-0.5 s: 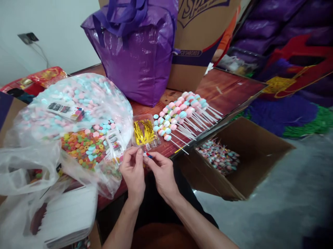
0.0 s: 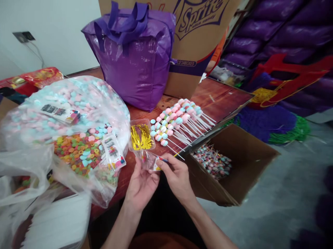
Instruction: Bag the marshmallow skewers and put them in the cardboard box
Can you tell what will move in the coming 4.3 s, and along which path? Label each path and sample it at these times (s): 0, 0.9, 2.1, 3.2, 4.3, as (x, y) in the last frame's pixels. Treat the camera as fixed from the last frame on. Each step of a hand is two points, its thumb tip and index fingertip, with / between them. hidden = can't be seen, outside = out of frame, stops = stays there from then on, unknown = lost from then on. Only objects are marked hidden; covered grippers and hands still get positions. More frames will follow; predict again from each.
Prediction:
pink and white marshmallow skewer: hidden hidden (168, 155) (166, 162) (163, 164)
clear printed candy bag: (149, 161) (152, 151) (141, 150) (140, 153) (138, 154)
left hand: (140, 155)/(149, 154) (146, 148)/(143, 149) (133, 146)/(133, 148) stops
right hand: (158, 160)/(157, 165) (165, 145)/(171, 158) (184, 164)/(180, 165) (181, 169)/(178, 172) (178, 170)/(176, 178)

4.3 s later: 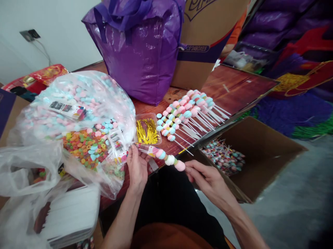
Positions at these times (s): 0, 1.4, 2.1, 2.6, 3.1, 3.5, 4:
pink and white marshmallow skewer: (170, 160) (161, 143) (173, 157) (170, 160) (166, 163) (169, 161) (169, 159)
clear printed candy bag: (144, 149) (153, 152) (145, 147) (146, 148) stops
left hand: (136, 143)/(139, 145) (151, 149)/(151, 149) (138, 143)/(139, 144) (141, 143)/(143, 146) (139, 145)/(142, 148) stops
right hand: (186, 167)/(184, 174) (168, 154)/(169, 161) (187, 168)/(181, 172) (186, 173)/(182, 172) (183, 174)/(180, 175) (185, 171)/(181, 171) (184, 168)/(180, 170)

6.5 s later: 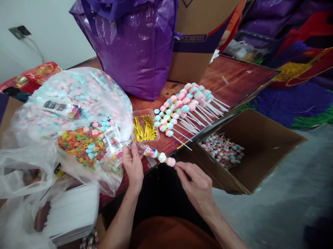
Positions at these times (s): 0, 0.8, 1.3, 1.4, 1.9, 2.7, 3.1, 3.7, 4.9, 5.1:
pink and white marshmallow skewer: (162, 158) (160, 159) (157, 158) (157, 158) (155, 158) (153, 155) (153, 155) (150, 153) (154, 155) (155, 155)
left hand: (135, 144)/(136, 148) (137, 144)/(138, 147) (146, 145)/(147, 146) (144, 144)/(147, 147) (147, 145)/(149, 146) (142, 142)/(143, 143) (144, 144)/(147, 144) (145, 144)/(147, 145) (146, 145)/(148, 148) (148, 145)/(150, 147)
right hand: (177, 167)/(173, 168) (173, 168)/(171, 174) (169, 166)/(168, 174) (167, 165)/(168, 174) (162, 166)/(165, 175) (168, 167)/(163, 170) (165, 166)/(165, 175) (160, 164)/(161, 173) (166, 162)/(166, 163) (157, 161)/(162, 154)

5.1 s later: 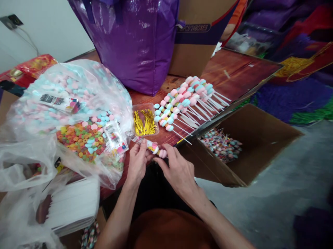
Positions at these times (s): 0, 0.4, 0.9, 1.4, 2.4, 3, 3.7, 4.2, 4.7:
pink and white marshmallow skewer: (156, 149) (157, 149) (155, 149) (145, 146) (143, 147) (141, 150) (142, 140) (141, 137) (138, 140)
clear printed candy bag: (146, 144) (147, 144) (147, 144) (141, 144) (137, 143) (136, 143) (141, 140) (142, 139) (140, 141)
left hand: (148, 139)/(150, 142) (149, 140)/(149, 144) (148, 141)/(152, 143) (144, 139)/(149, 142) (134, 135)/(136, 137) (132, 136)/(136, 137) (143, 140)/(150, 141) (147, 142)/(150, 142) (150, 148)/(154, 146)
right hand: (158, 155)/(162, 148) (160, 151)/(162, 148) (156, 152)/(158, 150) (165, 161)/(160, 164) (161, 163)/(157, 167) (156, 168)/(153, 175) (155, 158)/(149, 158) (153, 153)/(150, 155) (150, 155)/(153, 168)

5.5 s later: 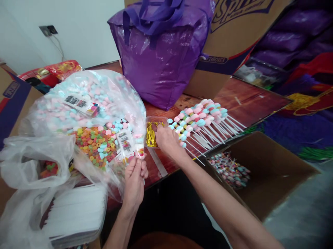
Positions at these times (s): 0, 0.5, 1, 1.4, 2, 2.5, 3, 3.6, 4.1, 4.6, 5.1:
pink and white marshmallow skewer: (139, 147) (139, 146) (141, 143) (152, 142) (163, 150) (171, 151) (171, 147) (185, 168) (234, 154) hidden hidden
clear printed candy bag: (139, 147) (139, 147) (141, 143) (152, 143) (163, 150) (171, 151) (171, 147) (185, 168) (234, 154) hidden hidden
gold twist tie: hidden hidden (154, 142) (154, 156) (161, 165) (166, 166) (170, 167) (193, 173) (230, 172) hidden hidden
clear printed candy bag: hidden hidden hidden hidden hidden hidden hidden hidden (128, 142) (145, 150) (168, 162)
left hand: (143, 158)/(143, 161) (141, 159)/(139, 160) (143, 154)/(140, 156) (155, 157)/(150, 156) (163, 161)/(158, 163) (169, 165)/(169, 164) (171, 162)/(167, 162) (174, 164)/(182, 179) (144, 154)/(144, 149) unknown
right hand: (160, 133)/(158, 133) (157, 131)/(155, 130) (155, 138)/(150, 132) (158, 155)/(159, 155) (163, 165)/(166, 167) (168, 165)/(171, 167) (176, 167)/(167, 164) (191, 170)/(187, 174) (226, 175)/(217, 174) (166, 168)/(163, 164) (174, 163)/(175, 169)

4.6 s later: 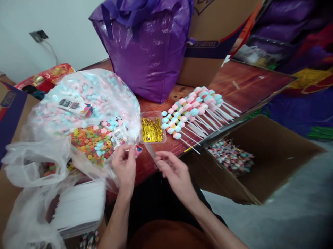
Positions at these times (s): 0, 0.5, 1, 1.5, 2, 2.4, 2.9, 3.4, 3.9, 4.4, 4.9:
clear printed candy bag: (137, 145) (158, 154) (164, 156) (157, 147) (153, 144) (151, 148) (151, 147) (153, 149) (156, 147) (151, 145) (139, 155)
blue and pink marshmallow skewer: (171, 131) (171, 131) (171, 131) (172, 131) (182, 148) (173, 155) (166, 155) (163, 157) (155, 146) (148, 140) (137, 149)
right hand: (158, 160)/(156, 156) (166, 154)/(167, 160) (175, 151)/(179, 165) (184, 139)/(183, 142) (200, 162)/(197, 163) (194, 165)/(190, 169) (185, 165)/(181, 169) (176, 169)/(175, 176) (172, 164)/(171, 173) (164, 166)/(164, 176) (146, 158)/(148, 174)

